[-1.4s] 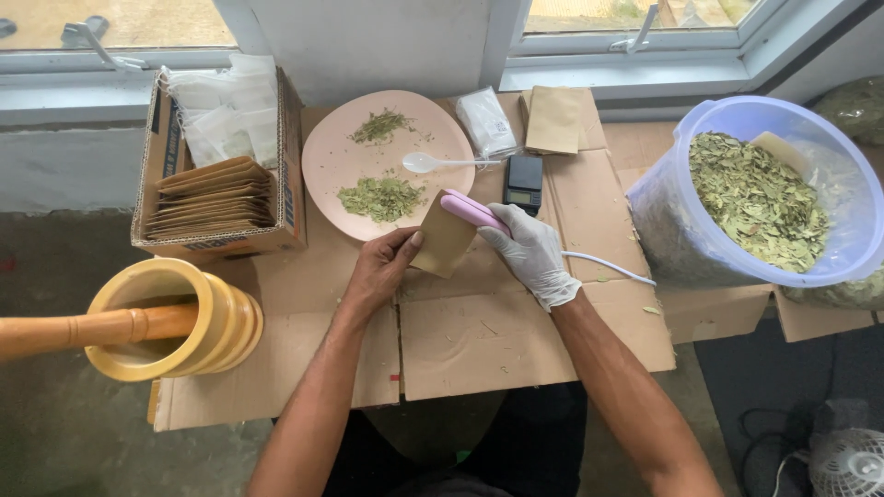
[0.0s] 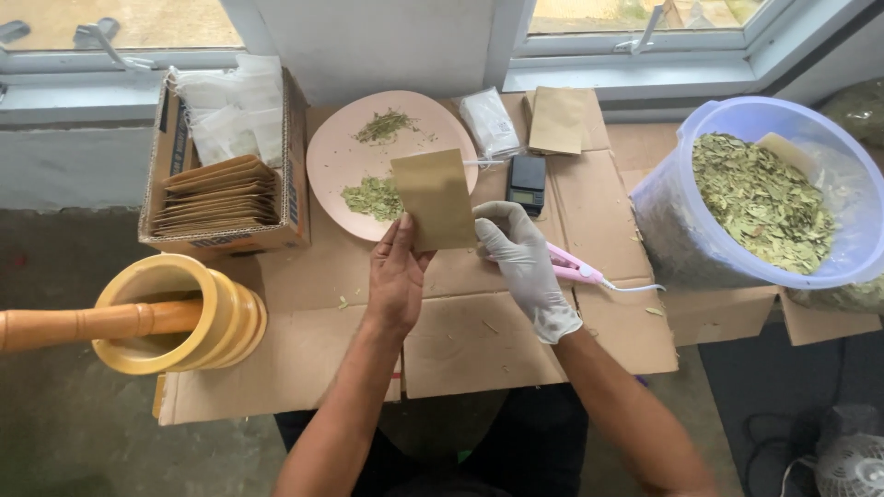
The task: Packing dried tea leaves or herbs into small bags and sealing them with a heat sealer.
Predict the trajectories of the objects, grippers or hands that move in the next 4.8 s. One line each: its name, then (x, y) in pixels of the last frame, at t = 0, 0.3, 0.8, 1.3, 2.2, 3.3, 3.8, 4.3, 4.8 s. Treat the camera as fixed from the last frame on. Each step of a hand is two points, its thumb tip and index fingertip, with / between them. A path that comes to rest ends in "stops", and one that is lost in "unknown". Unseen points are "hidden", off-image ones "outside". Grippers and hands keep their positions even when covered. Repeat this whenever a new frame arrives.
brown paper sachet: (435, 200) (435, 208) (447, 231) (210, 91) (221, 156) hidden hidden hidden hidden
left hand: (401, 219)/(417, 208) (410, 221)/(406, 190) (427, 241)/(439, 241) (172, 69)/(180, 63) (200, 154)/(206, 148) (239, 128)/(236, 121) (264, 135)/(248, 122) (226, 107)/(235, 108) (244, 54)/(241, 50)
right hand: (479, 221)/(482, 210) (468, 224)/(474, 219) (458, 240)/(456, 235) (533, 225)/(526, 211) (471, 296)/(460, 288) (474, 287)/(465, 281) stops

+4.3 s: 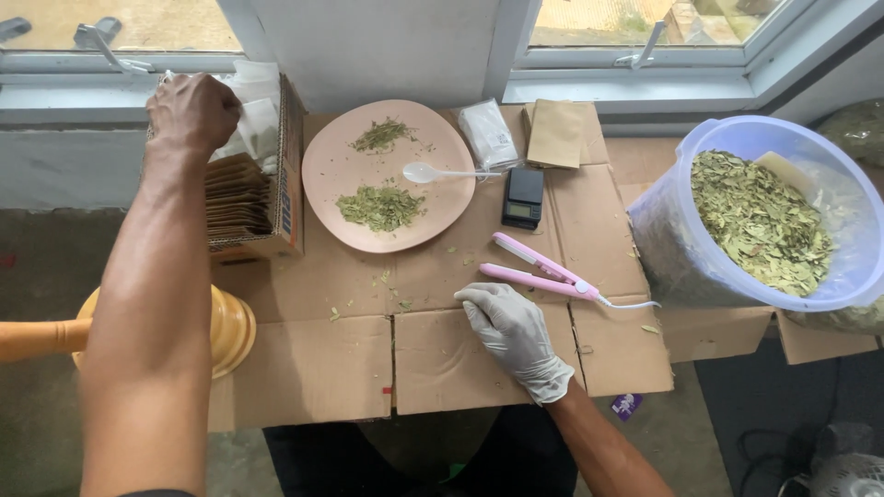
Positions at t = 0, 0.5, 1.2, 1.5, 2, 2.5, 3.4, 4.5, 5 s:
pink heat sealer: (541, 273) (541, 273) (541, 273) (541, 273) (541, 273) (541, 273) (529, 261) (465, 310) (458, 280)
white filled tea bag: hidden (265, 67) (452, 292) (455, 290) (468, 284) (446, 283) (421, 288) (443, 307) (438, 287)
left hand: (226, 112)/(235, 113) (244, 62)/(241, 58) (442, 289)/(446, 282) (412, 280)/(421, 272) (389, 269)/(397, 279) (424, 284)/(433, 282) (404, 290)/(402, 264) (427, 309)/(418, 258) (422, 289)/(405, 229)
right hand: (469, 302)/(460, 295) (471, 300)/(462, 295) (444, 284)/(445, 281) (461, 275)/(461, 275) (479, 262)/(477, 259) (461, 265)/(463, 255) (539, 277)/(554, 253) (481, 313)/(479, 296) (469, 288)/(473, 268)

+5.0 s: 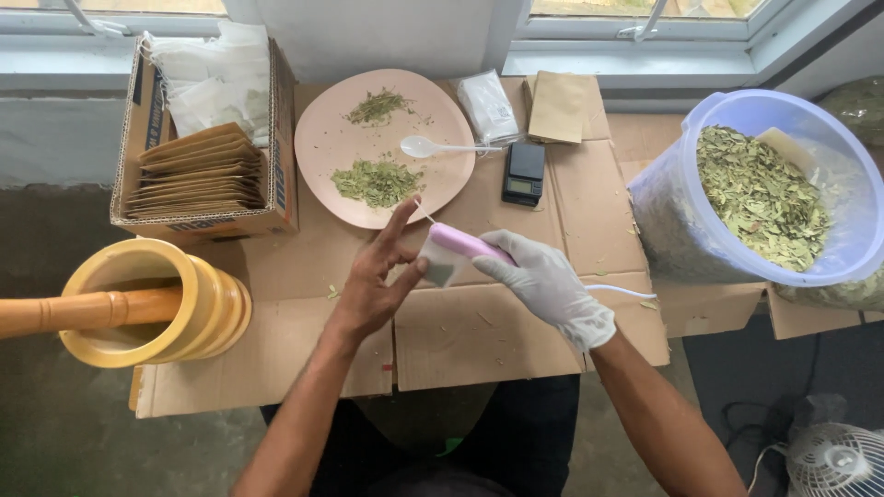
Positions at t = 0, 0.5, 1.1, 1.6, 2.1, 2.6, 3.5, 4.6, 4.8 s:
pink heat sealer: (472, 247) (463, 224) stops
white filled tea bag: (441, 261) (435, 245) stops
left hand: (424, 263)/(407, 201) (424, 240)/(424, 179) (421, 235)/(419, 175) (420, 238)/(415, 178) stops
right hand: (472, 262)/(475, 242) (467, 235)/(470, 215) stops

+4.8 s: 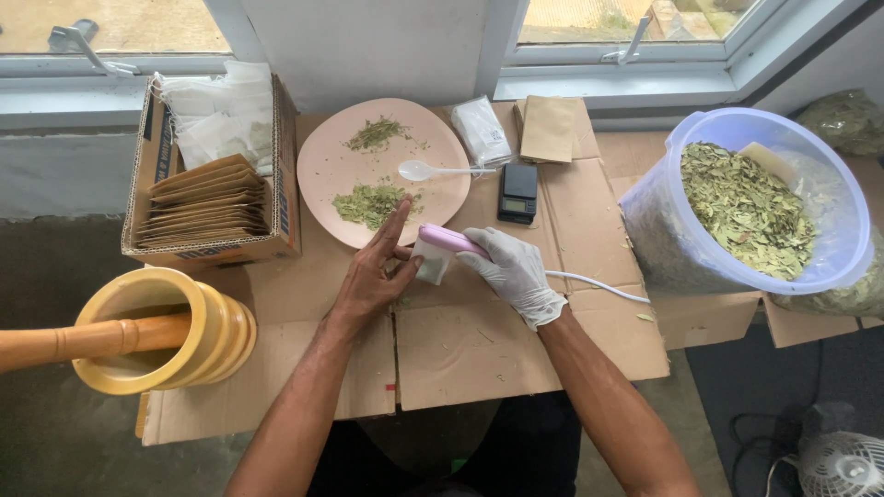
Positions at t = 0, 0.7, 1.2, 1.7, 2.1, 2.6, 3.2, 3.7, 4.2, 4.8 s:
pink heat sealer: (454, 243) (453, 243) (454, 243) (454, 243) (453, 243) (451, 243) (497, 239) (501, 256) stops
white filled tea bag: (431, 262) (432, 262) (432, 262) (431, 262) (430, 262) (431, 263) (423, 251) (417, 247) stops
left hand: (418, 260)/(408, 204) (418, 261)/(408, 204) (418, 262)/(408, 204) (418, 260)/(408, 203) (417, 260)/(408, 204) (418, 261)/(407, 204) (409, 258)/(393, 198) (404, 253)/(386, 194) stops
right hand: (460, 257)/(465, 233) (459, 257)/(463, 232) (459, 257)/(464, 233) (461, 258)/(464, 233) (460, 257)/(464, 233) (458, 256)/(458, 229) (498, 259)/(507, 221) (495, 283)/(502, 235) (562, 179)/(555, 157) (554, 159)/(548, 152)

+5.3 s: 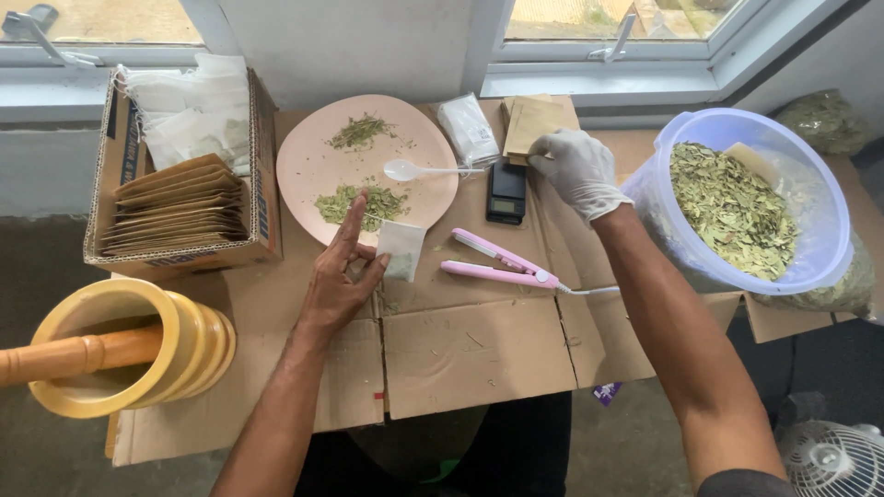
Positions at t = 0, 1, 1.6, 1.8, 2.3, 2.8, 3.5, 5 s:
white filled tea bag: (399, 251) (424, 246) (440, 262) (438, 264) (436, 265) (457, 240) (441, 259) (450, 292)
brown paper sachet: (532, 124) (479, 188) (414, 303) (417, 302) (410, 301) (407, 280) (398, 276) (419, 284)
left hand: (385, 257)/(362, 198) (403, 253)/(375, 183) (422, 271)/(413, 196) (420, 270)/(407, 194) (394, 244)/(411, 245) (398, 256)/(403, 255) (386, 244)/(394, 229) (433, 310)/(442, 251)
right hand: (533, 160)/(535, 156) (505, 161)/(496, 140) (450, 216)/(436, 232) (427, 259)/(424, 248) (422, 263)/(421, 255) (464, 236)/(463, 215) (426, 260)/(422, 244) (415, 271)/(430, 278)

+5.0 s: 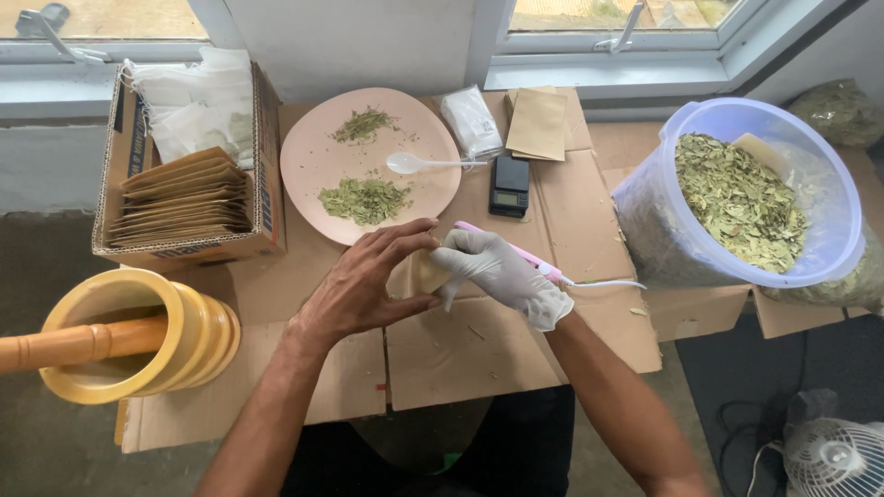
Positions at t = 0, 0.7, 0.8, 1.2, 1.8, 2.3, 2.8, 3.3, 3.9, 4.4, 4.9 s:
white filled tea bag: (450, 283) (455, 284) (453, 287) (463, 290) (469, 303) (476, 275) (486, 237) (460, 239) (449, 227) (454, 228) (457, 223)
brown paper sachet: (417, 273) (432, 269) (431, 271) (435, 276) (437, 282) (445, 282) (423, 270) (432, 268) (423, 259) (425, 255) (423, 251)
left hand: (434, 302)/(442, 241) (432, 304)/(437, 207) (421, 304)/(429, 210) (415, 310)/(441, 218) (420, 309)/(450, 219) (428, 311)/(458, 226) (418, 300)/(412, 208) (439, 300)/(417, 200) (442, 285)/(397, 191) (440, 283)/(398, 192) (427, 273)/(400, 199)
right hand: (415, 262)/(431, 270) (430, 256)/(433, 263) (438, 261)/(438, 260) (434, 274)/(431, 260) (460, 289)/(442, 270) (475, 273)/(453, 255) (479, 234)/(486, 221) (446, 242)/(452, 218) (447, 218)/(455, 202) (450, 230)/(457, 192) (446, 237)/(453, 213)

